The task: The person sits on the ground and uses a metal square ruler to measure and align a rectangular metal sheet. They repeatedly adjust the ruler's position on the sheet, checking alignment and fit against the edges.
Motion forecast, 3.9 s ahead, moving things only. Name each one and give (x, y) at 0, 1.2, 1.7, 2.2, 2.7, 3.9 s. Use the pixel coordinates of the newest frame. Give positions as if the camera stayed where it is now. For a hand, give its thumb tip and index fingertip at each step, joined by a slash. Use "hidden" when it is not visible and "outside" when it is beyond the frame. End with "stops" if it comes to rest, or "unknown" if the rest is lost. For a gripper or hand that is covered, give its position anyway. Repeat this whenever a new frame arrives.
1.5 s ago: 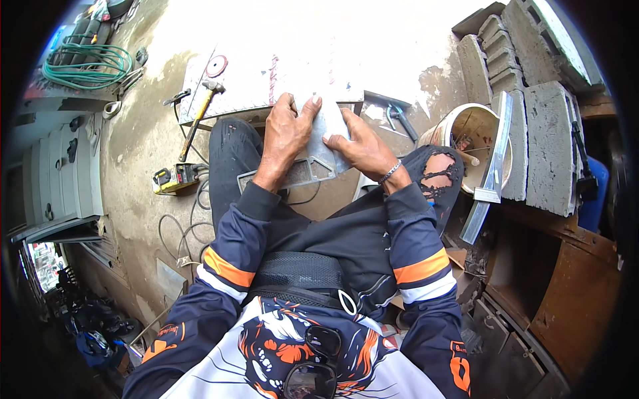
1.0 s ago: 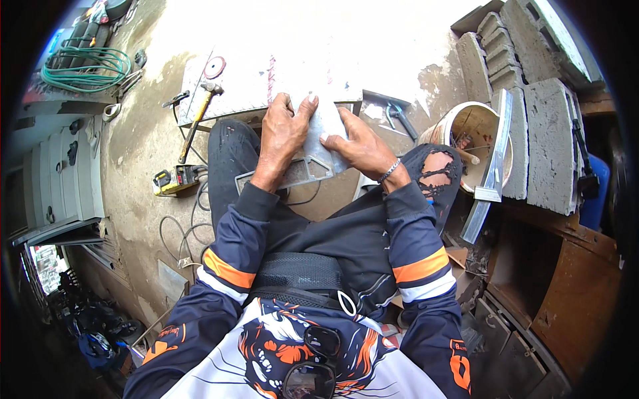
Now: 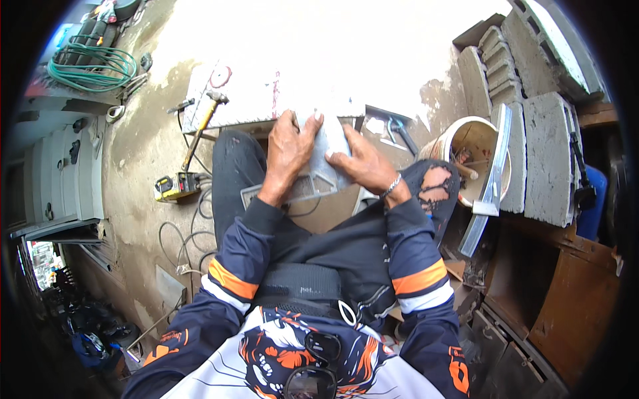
metal try square: (321, 165) (312, 131) (309, 127) (303, 128) stops
shiny folded metal sheet: (336, 135) (279, 79) (278, 79) (276, 84) (275, 84) (279, 91)
left hand: (319, 116)/(300, 130) (324, 150)/(303, 153) (322, 149)/(300, 155) (320, 148)/(297, 155) (321, 147)/(297, 153) (321, 140)/(299, 150)
right hand: (328, 155)/(332, 130) (328, 187)/(337, 163) (326, 184)/(335, 159) (324, 183)/(333, 159) (323, 182)/(330, 161) (324, 178)/(333, 148)

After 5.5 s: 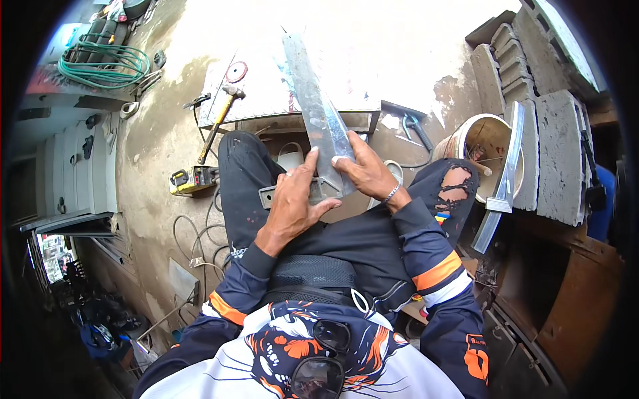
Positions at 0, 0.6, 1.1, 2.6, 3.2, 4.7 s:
metal try square: (318, 132) (321, 132) (323, 134) (330, 131) (329, 141) (357, 127)
shiny folded metal sheet: (327, 110) (333, 117) (336, 120) (339, 109) (337, 107) (358, 103)
left hand: (338, 205)/(313, 149) (335, 204)/(320, 150) (334, 204)/(322, 148) (333, 190)/(329, 149) (332, 120)/(325, 71) (328, 97)/(312, 74)
right hand: (336, 160)/(335, 139) (337, 158)/(336, 140) (337, 157)/(338, 139) (342, 159)/(341, 143) (341, 160)/(340, 143) (386, 147)/(393, 137)

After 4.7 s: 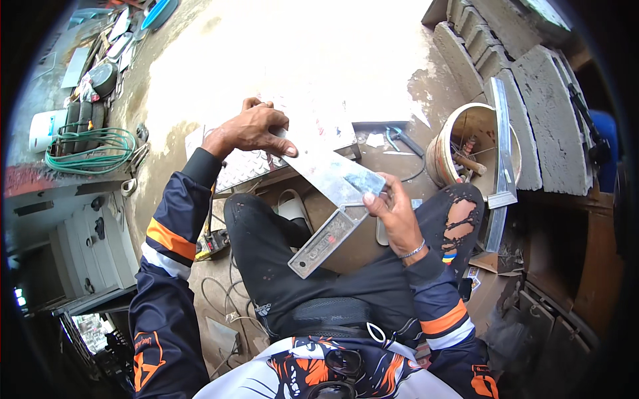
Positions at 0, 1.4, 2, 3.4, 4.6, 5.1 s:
shiny folded metal sheet: (324, 158) (324, 162) (323, 161) (325, 161) (301, 157) (300, 159)
left hand: (294, 161)/(273, 139) (288, 168)/(267, 162) (287, 165)/(267, 161) (278, 164)/(265, 157) (283, 169)/(276, 161) (291, 170)/(282, 167)
right hand: (363, 198)/(371, 178) (366, 202)/(363, 190) (365, 205)/(364, 189) (356, 203)/(368, 185) (371, 208)/(367, 200) (379, 209)/(375, 200)

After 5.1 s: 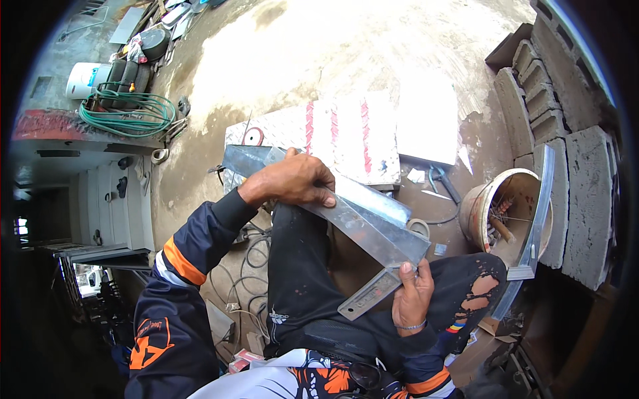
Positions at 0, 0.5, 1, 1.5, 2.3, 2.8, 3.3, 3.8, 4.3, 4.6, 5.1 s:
metal try square: (367, 235) (366, 234) (363, 232) (366, 230) (366, 229) (360, 225) (372, 229) (371, 230) (361, 222) (363, 218) (367, 219)
shiny folded metal sheet: (344, 195) (346, 194) (366, 200) (356, 196) (360, 198) (355, 196) (357, 195) (348, 197) (343, 187) (344, 182) (348, 184)
left hand: (333, 205)/(324, 198) (332, 202)/(321, 194) (324, 194)/(312, 189) (326, 198)/(315, 189) (332, 200)/(310, 188) (328, 198)/(305, 183) (333, 198)/(318, 181) (336, 205)/(324, 185) (343, 203)/(325, 184) stops
right hand: (408, 264)/(406, 252) (404, 263)/(404, 251) (396, 254)/(394, 245) (399, 251)/(398, 241) (397, 252)/(400, 238) (459, 277)/(480, 258) (529, 249)/(536, 246) (510, 217)/(507, 212) (358, 191)/(354, 179) (356, 189)/(354, 178) (357, 177)/(357, 172)

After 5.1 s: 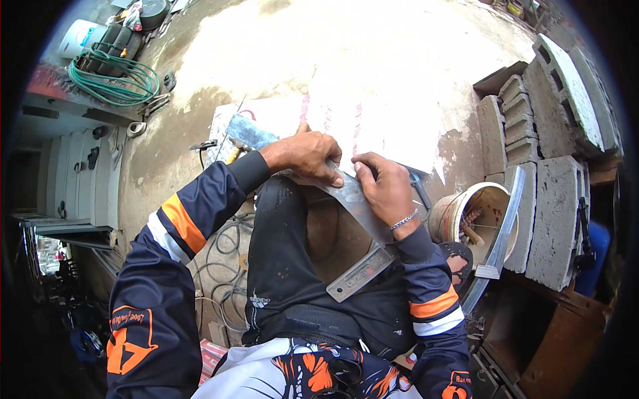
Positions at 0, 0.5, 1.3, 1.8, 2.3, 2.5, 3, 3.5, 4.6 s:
shiny folded metal sheet: (344, 172) (342, 171) (340, 170) (341, 177) (347, 181) (345, 180) (348, 183) stops
left hand: (339, 187)/(325, 168) (340, 187)/(326, 169) (337, 185)/(324, 167) (336, 186)/(324, 167) (335, 183)/(322, 166) (334, 182)/(321, 164) (332, 181)/(318, 164) (331, 184)/(311, 168) (326, 176)/(311, 163)
right hand: (358, 164)/(357, 161) (352, 169)/(354, 166) (349, 172)/(350, 168) (371, 197)/(374, 193) (393, 225)/(396, 221) (402, 237)/(406, 232) (430, 265)/(431, 261) (417, 245)/(421, 236) (426, 277)/(428, 271)

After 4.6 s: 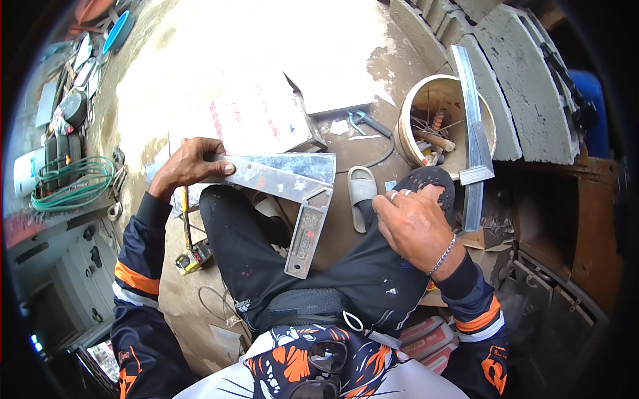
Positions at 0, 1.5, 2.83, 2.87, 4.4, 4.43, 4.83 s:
metal try square: (280, 184) (276, 192) (198, 310) (206, 299) (232, 272) stops
shiny folded metal sheet: (262, 162) (254, 166) (262, 184) (263, 184) (254, 175) stops
left hand: (233, 169)/(219, 165) (239, 171)/(229, 149) (165, 252)/(170, 250) (178, 241)/(182, 242) (231, 256)/(218, 240) (235, 263)/(218, 245) (257, 304)/(229, 292)
right hand: (385, 217)/(383, 210) (320, 199)/(306, 184) (299, 223)/(294, 212) (298, 224)/(293, 214) (291, 226)/(290, 216) stops

